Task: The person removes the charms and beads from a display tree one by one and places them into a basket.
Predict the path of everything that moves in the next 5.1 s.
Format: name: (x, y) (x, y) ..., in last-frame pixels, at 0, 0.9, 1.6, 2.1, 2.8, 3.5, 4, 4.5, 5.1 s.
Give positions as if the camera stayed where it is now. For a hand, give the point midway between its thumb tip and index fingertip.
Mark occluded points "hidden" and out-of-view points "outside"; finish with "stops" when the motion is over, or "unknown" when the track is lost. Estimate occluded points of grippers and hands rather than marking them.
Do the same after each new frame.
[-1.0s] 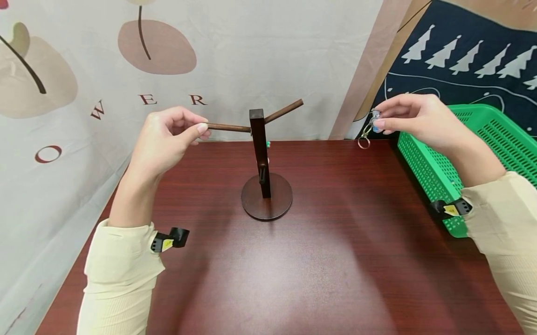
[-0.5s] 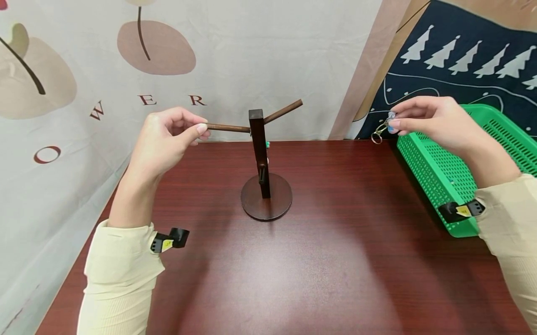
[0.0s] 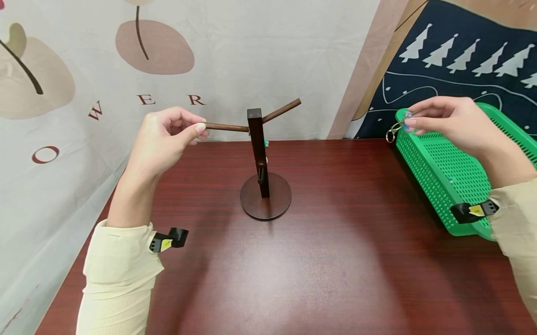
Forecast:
small blue charm with gold keyring: (404, 126) (448, 126) (475, 132) (489, 135) (481, 147) hidden hidden hidden hidden
right hand: (403, 117) (444, 119) (474, 121) (491, 120) (492, 124) (490, 126) (491, 125) (482, 117) (466, 117)

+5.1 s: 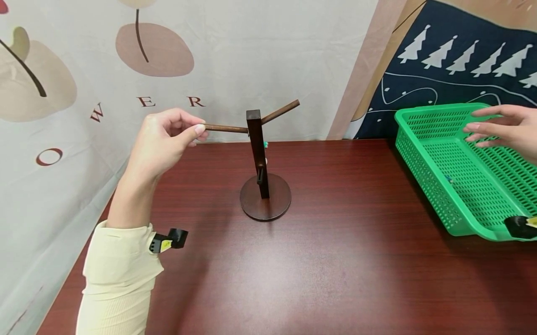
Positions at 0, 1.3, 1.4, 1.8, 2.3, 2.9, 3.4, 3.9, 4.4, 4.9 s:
right hand: (465, 118) (391, 125) (385, 125) (360, 129) (327, 133) (299, 123) (290, 106) (289, 105) (291, 107) (295, 111)

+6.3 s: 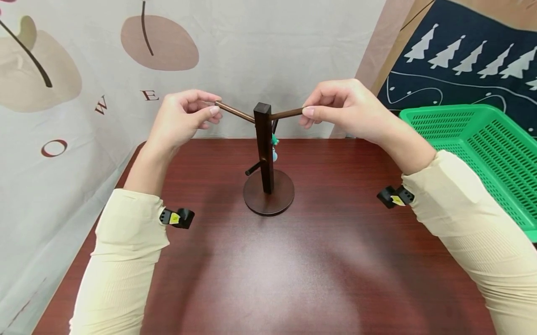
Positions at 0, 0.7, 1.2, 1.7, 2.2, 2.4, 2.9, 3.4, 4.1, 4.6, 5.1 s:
left hand: (212, 107) (238, 167) (244, 174) (242, 173) (241, 172) (241, 172) (235, 163) (233, 157) (235, 147) stops
right hand: (296, 115) (297, 114) (297, 114) (300, 116) (309, 131) (311, 135) (315, 139) (316, 139) (313, 144) (299, 156) (287, 163)

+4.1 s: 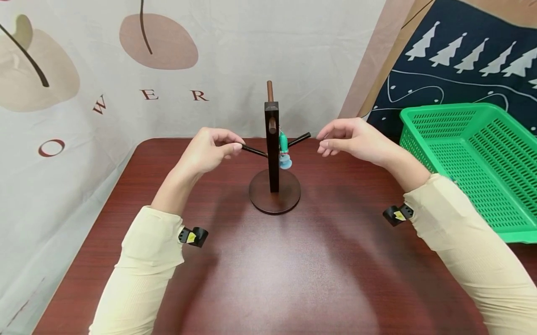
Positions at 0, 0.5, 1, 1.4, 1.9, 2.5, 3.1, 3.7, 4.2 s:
light blue figurine charm: (285, 161) (285, 161) (285, 161) (285, 162) (285, 162) (295, 159) (304, 150) (310, 146) (310, 146)
right hand: (312, 143) (299, 155) (287, 163) (281, 165) (278, 167) (289, 163) (300, 154) (306, 149) (306, 148)

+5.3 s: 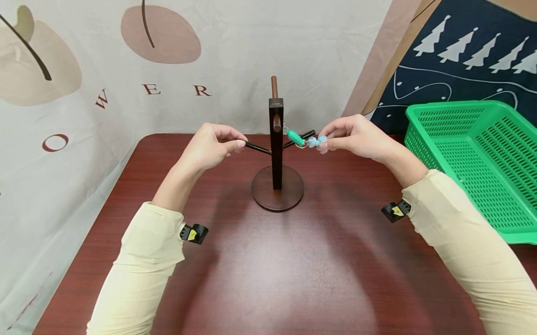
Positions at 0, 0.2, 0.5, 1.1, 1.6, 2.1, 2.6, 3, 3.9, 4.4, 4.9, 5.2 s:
green charm keychain: (295, 138) (295, 138) (295, 138) (295, 138) (295, 138) (287, 140) (288, 140) (295, 133) (303, 111) (298, 93) (300, 85) (304, 84)
light blue figurine charm: (317, 142) (317, 143) (316, 145) (291, 165) stops
right hand: (313, 143) (313, 144) (310, 146) (311, 142) (306, 130) (283, 134) (279, 140) (286, 131) (294, 108) (290, 92) (293, 83) (296, 82)

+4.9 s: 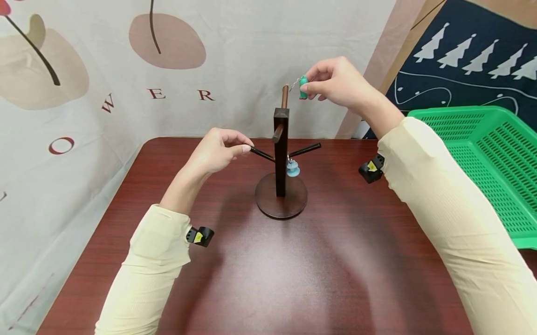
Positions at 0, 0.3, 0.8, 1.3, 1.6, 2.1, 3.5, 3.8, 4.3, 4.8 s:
green charm keychain: (303, 87) (307, 87) (319, 99) (340, 103) (354, 104) (390, 103) hidden hidden hidden hidden
right hand: (295, 87) (299, 86) (311, 98) (332, 103) (347, 103) (383, 102) (461, 128) (461, 128) (460, 121) (442, 114)

